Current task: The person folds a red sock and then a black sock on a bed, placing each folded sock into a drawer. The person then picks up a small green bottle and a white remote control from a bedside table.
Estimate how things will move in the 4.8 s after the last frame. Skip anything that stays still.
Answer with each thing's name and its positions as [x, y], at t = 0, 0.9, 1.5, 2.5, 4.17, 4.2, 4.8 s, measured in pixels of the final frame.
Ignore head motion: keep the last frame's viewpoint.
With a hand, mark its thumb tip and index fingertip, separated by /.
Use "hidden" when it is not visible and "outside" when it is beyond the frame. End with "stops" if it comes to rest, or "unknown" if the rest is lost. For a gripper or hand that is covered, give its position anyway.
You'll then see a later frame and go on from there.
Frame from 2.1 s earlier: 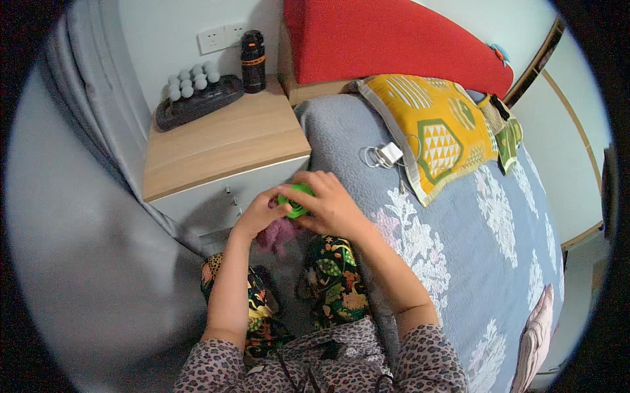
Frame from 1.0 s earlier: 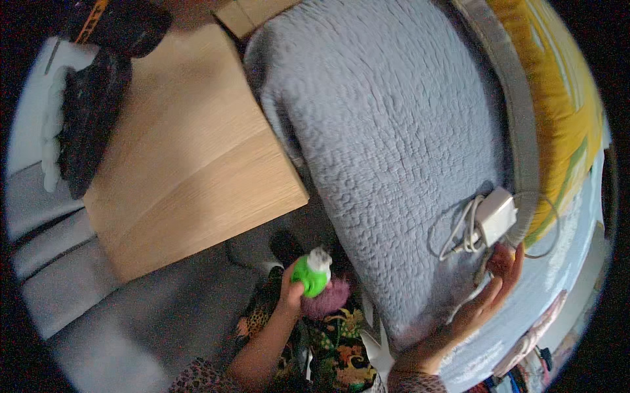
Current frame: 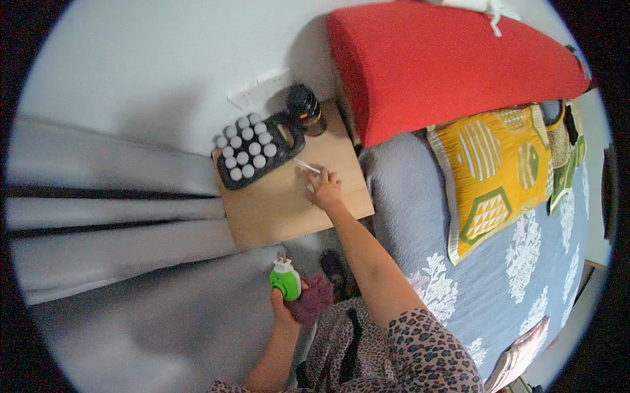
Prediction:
green plug-in repellent bottle: [285, 281] [349, 153] [386, 50] [371, 44] outside stops
purple cloth: [311, 300] [371, 208] [386, 75] [396, 77] [410, 106] [399, 95] [543, 143]
white charger with cable: [312, 186] [319, 189] [324, 192] [324, 192] [324, 192] [324, 192] hidden
left hand: [271, 292]/[296, 282] [329, 150]/[361, 158] [389, 36]/[382, 41] [377, 33]/[377, 37] unknown
right hand: [310, 194]/[311, 173] [503, 79]/[498, 72] [510, 33]/[516, 31] [496, 35]/[500, 29] [491, 96]/[476, 57] [501, 87]/[489, 58] [580, 127]/[544, 44]

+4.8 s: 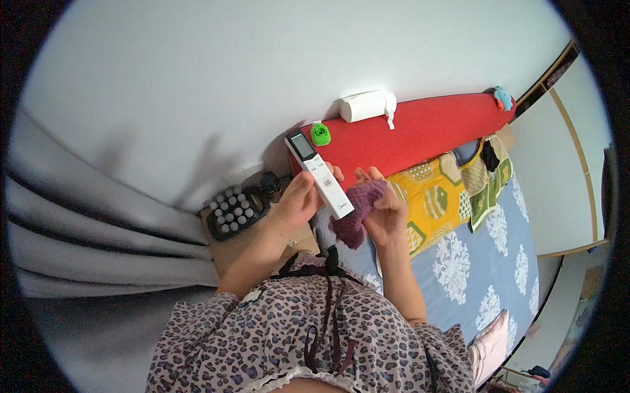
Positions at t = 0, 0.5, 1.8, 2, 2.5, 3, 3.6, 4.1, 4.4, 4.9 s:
purple cloth: [358, 209] [360, 221] [351, 211] [351, 210] [356, 205] [350, 214] [346, 206] [339, 213] [330, 218] [361, 187]
white remote control: [320, 174] [317, 155] [342, 162] [348, 161] [347, 161] [345, 158] [343, 161] [315, 151] [325, 160] [350, 181]
left hand: [303, 174]/[329, 169] [298, 150]/[338, 134] [305, 155]/[361, 158] [313, 153]/[372, 162] [314, 153]/[372, 154] [314, 153]/[366, 144] [318, 172]/[354, 152] [286, 147]/[333, 139] [293, 142]/[324, 139] [344, 200]/[345, 160]
right hand: [377, 200]/[371, 171] [373, 210]/[378, 194] [342, 204]/[360, 187] [341, 207]/[358, 192] [345, 197]/[362, 187] [340, 211]/[355, 197] [331, 199]/[351, 190] [326, 208]/[346, 195] [317, 220]/[333, 207] [351, 167]/[372, 155]

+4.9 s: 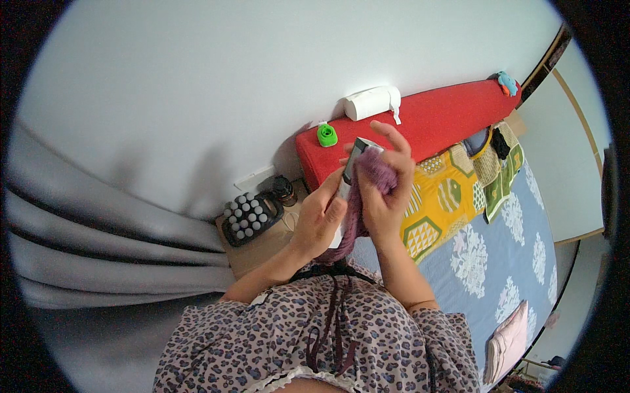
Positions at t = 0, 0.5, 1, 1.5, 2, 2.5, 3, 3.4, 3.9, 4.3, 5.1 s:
purple cloth: [366, 187] [333, 198] [345, 197] [343, 237] [326, 252] [319, 258] [335, 254] [340, 249] [344, 244] [342, 244] [351, 208]
white remote control: [349, 182] [321, 170] [333, 189] [324, 200] [301, 193] [312, 193] [345, 191] [355, 188] [362, 181] [353, 183] [285, 261]
left hand: [349, 201]/[349, 160] [305, 160]/[330, 153] [327, 182]/[339, 167] [331, 200]/[321, 182] [323, 191]/[298, 183] [319, 210]/[308, 172] [332, 193]/[348, 171] [353, 181]/[358, 168] [361, 175]/[364, 161] [359, 192]/[352, 168] [295, 267]/[292, 266]
right hand: [355, 167]/[375, 154] [330, 200]/[329, 161] [351, 182]/[352, 148] [345, 197]/[328, 194] [320, 228]/[315, 216] [322, 227]/[316, 212] [343, 224]/[335, 209] [348, 225]/[342, 206] [353, 219]/[347, 199] [346, 219]/[341, 206] [354, 182]/[353, 175]

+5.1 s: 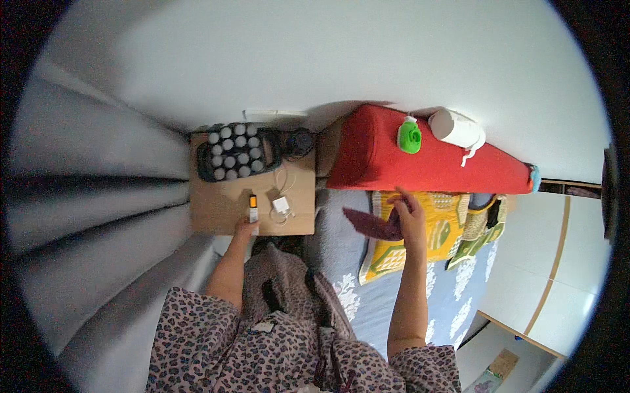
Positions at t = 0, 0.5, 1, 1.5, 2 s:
green plug-in repellent bottle: [409, 136] [411, 136] [324, 222] [298, 203] [328, 227]
purple cloth: [376, 223] [384, 190] [314, 241] [303, 242] [284, 272]
left hand: [259, 221]/[255, 216] [260, 214]/[248, 212] [242, 214]/[233, 212] [249, 236]/[248, 227] [274, 266]/[283, 259]
right hand: [397, 200]/[396, 189] [397, 140]/[419, 141] [314, 232]/[325, 220] [288, 217]/[309, 209] [298, 281]/[309, 270]

